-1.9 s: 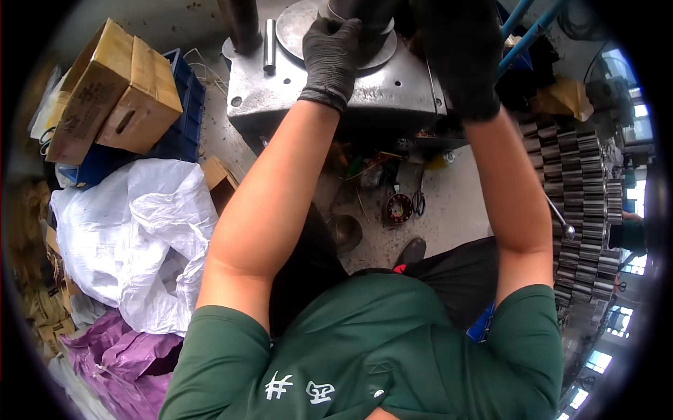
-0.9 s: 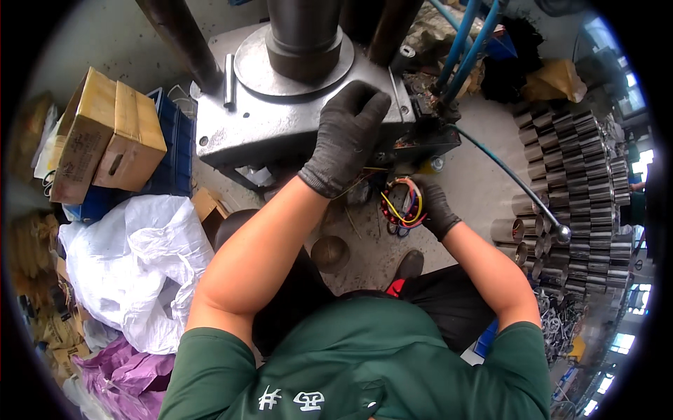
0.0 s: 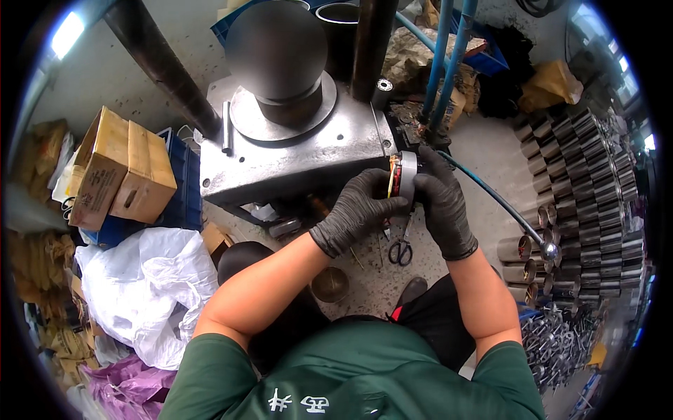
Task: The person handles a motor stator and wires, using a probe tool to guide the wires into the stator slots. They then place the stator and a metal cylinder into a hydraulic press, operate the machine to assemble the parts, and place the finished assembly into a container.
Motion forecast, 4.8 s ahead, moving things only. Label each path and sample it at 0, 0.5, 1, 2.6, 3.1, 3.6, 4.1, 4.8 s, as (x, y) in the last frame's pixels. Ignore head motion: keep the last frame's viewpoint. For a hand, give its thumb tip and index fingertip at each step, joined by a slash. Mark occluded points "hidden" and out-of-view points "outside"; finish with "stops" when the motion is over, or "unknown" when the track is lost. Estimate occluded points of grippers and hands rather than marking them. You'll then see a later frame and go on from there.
motor stator with red windings and colored wires: (404, 183) (422, 185) (421, 187) (427, 186) (437, 186) (438, 188) (418, 198) (400, 207)
left hand: (406, 205)/(399, 183) (398, 218)/(417, 199) (406, 186)/(394, 168) (407, 207)/(406, 177) (413, 221)/(424, 169) (413, 221)/(420, 163) (401, 190)/(390, 167) (397, 191)/(393, 167)
right hand: (421, 179)/(418, 149) (458, 157)/(407, 155) (437, 194)/(426, 144) (466, 168)/(423, 158) (485, 172)/(435, 151) (488, 173)/(436, 153) (461, 166)/(412, 159) (434, 164)/(389, 171)

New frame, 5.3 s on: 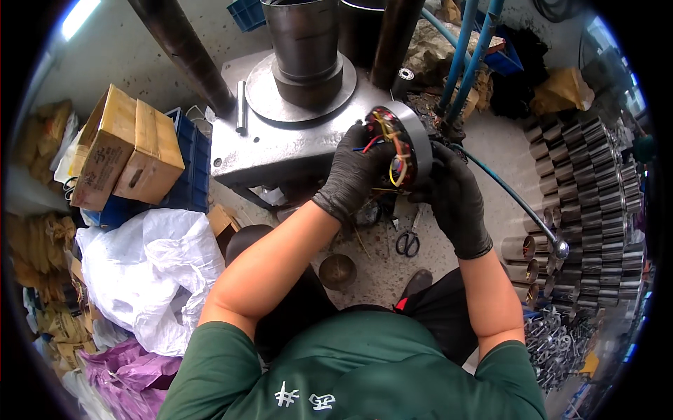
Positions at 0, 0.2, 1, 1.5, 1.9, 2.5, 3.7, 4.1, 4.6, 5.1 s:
motor stator with red windings and colored wires: (400, 146) (391, 139) (406, 152) (401, 149) (411, 152) (409, 164) (412, 158) (407, 165) (401, 164) (350, 127)
thin metal probe tool: (397, 111) (397, 111) (397, 111) (397, 111) (397, 111) (397, 111) (397, 111) (397, 111) (397, 111) (419, 122)
left hand: (398, 141)/(388, 134) (389, 140)/(371, 128) (391, 160)/(376, 125) (394, 152)/(376, 128) (401, 167)/(382, 148) (399, 157)/(382, 118) (383, 129)/(382, 112) (407, 144)/(403, 131) (384, 148)/(381, 125) (338, 113)/(331, 97)
right hand: (455, 161)/(427, 142) (418, 186)/(434, 137) (414, 169)/(444, 130) (404, 188)/(442, 129) (410, 185)/(428, 135) (414, 175)/(420, 144) (418, 173)/(433, 140) (411, 178)/(426, 143) (403, 176)/(421, 140) (403, 110)/(417, 94)

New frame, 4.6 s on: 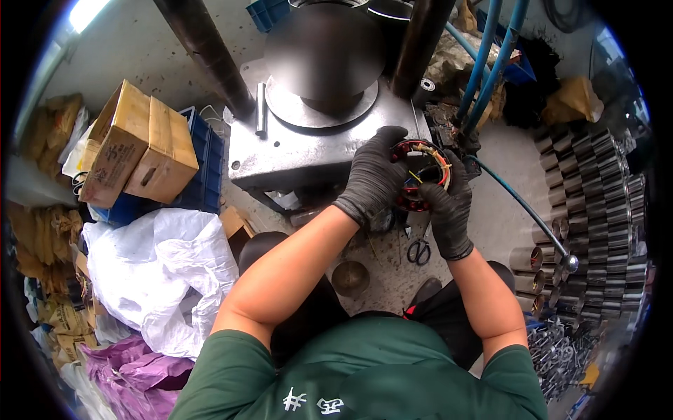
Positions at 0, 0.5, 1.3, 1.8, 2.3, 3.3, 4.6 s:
motor stator with red windings and colored wires: (420, 174) (372, 135) (400, 184) (406, 198) (406, 201) (408, 178) (440, 180)
thin metal probe tool: (416, 122) (438, 133) (480, 159) (476, 196) (468, 209) (461, 179) (483, 172)
left hand: (404, 158)/(401, 135) (360, 121)/(353, 105) (397, 164)/(404, 150) (411, 178)/(416, 169) (407, 182)/(414, 171) (408, 164)/(407, 142) (427, 192)/(417, 120)
right hand: (422, 186)/(439, 151) (421, 120)/(435, 104) (498, 161)/(491, 149) (464, 204)/(454, 181) (454, 204)/(445, 184) (434, 184)/(440, 167) (451, 181)/(458, 159)

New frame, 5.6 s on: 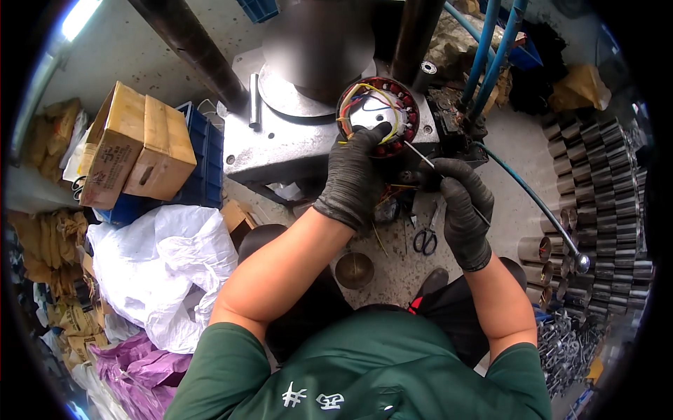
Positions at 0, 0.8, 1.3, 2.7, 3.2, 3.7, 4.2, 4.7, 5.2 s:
motor stator with red windings and colored wires: (377, 117) (383, 124) (389, 123) (381, 120) (389, 124) (405, 133) (399, 131) (405, 136) (408, 138)
thin metal probe tool: (447, 182) (446, 190) (451, 192) (467, 180) (467, 180) (456, 191) (481, 179) (482, 187) (490, 182)
left hand: (379, 129)/(390, 123) (380, 136)/(390, 128) (394, 134)/(393, 117) (383, 133)/(387, 114) (387, 136)/(396, 123) (400, 142)/(392, 126) (393, 141)/(396, 133) (398, 141)/(394, 126) (399, 141)/(400, 121)
right hand: (448, 180)/(433, 166) (438, 180)/(427, 169) (444, 188)/(435, 174) (457, 183)/(452, 166) (454, 169)/(448, 161) (442, 175)/(437, 168) (470, 166)/(459, 162) (475, 186)/(461, 175) (482, 174)/(470, 164)

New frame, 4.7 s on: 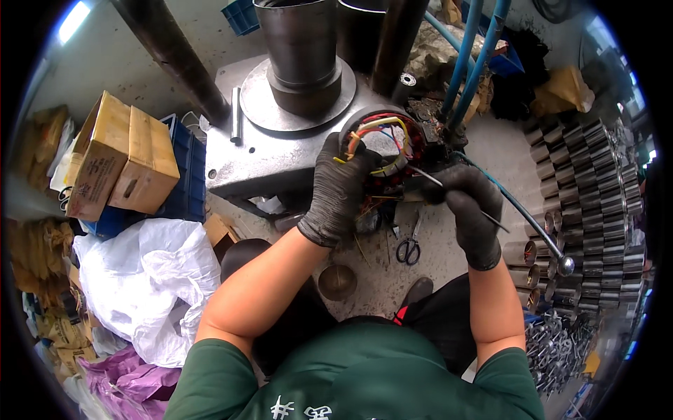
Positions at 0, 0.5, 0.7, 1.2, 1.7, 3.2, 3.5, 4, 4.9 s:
motor stator with red windings and colored wires: (383, 149) (386, 152) (386, 155) (392, 166) (391, 169) (389, 163) (371, 160) (384, 170) (373, 173)
thin metal probe tool: (460, 197) (468, 192) (462, 186) (475, 193) (469, 200) (470, 172) (463, 194) (467, 193) (457, 193)
left hand: (376, 155)/(371, 140) (377, 154)/(378, 134) (378, 157)/(383, 141) (385, 168)/(386, 146) (381, 165)/(385, 147) (391, 189)/(380, 133) (358, 167)/(370, 129) (374, 176)/(379, 132) (367, 169)/(370, 137)
right hand: (452, 196)/(439, 186) (460, 184)/(447, 175) (476, 189)/(457, 181) (461, 183)/(451, 180) (455, 189)/(445, 185) (462, 159)/(445, 154) (454, 192)/(444, 179) (447, 186)/(437, 176) (441, 186)/(430, 183)

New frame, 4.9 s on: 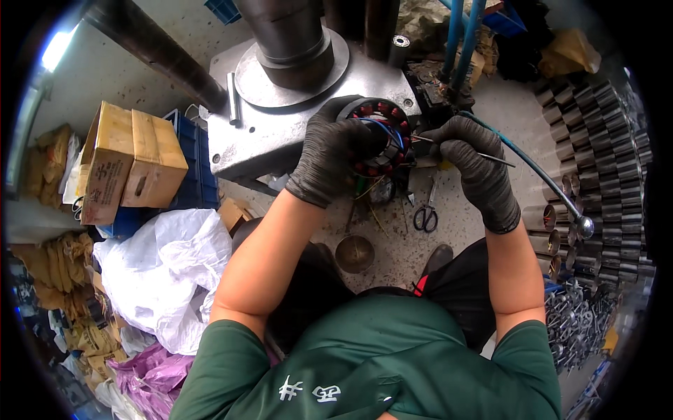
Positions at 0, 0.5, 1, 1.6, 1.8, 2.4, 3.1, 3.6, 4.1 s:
motor stator with red windings and colored wires: (374, 136) (385, 137) (384, 140) (387, 130) (385, 129) (396, 126) (396, 124) (393, 125) (332, 98)
thin metal probe tool: (464, 150) (457, 162) (452, 157) (460, 147) (459, 146) (473, 140) (476, 143) (446, 123) (421, 109)
left hand: (366, 132)/(368, 101) (371, 134)/(376, 102) (378, 139)/(379, 103) (364, 128)/(375, 89) (362, 127)/(376, 89) (379, 115)/(402, 92) (332, 84)/(395, 90) (347, 88)/(366, 83) (313, 92)/(299, 64)
right hand: (446, 143)/(434, 141) (438, 152)/(430, 148) (430, 150)/(423, 145) (435, 135)/(426, 123) (434, 130)/(422, 118) (447, 119)/(433, 111) (449, 118)/(434, 105) (419, 130)/(411, 132) (409, 102)/(405, 89)

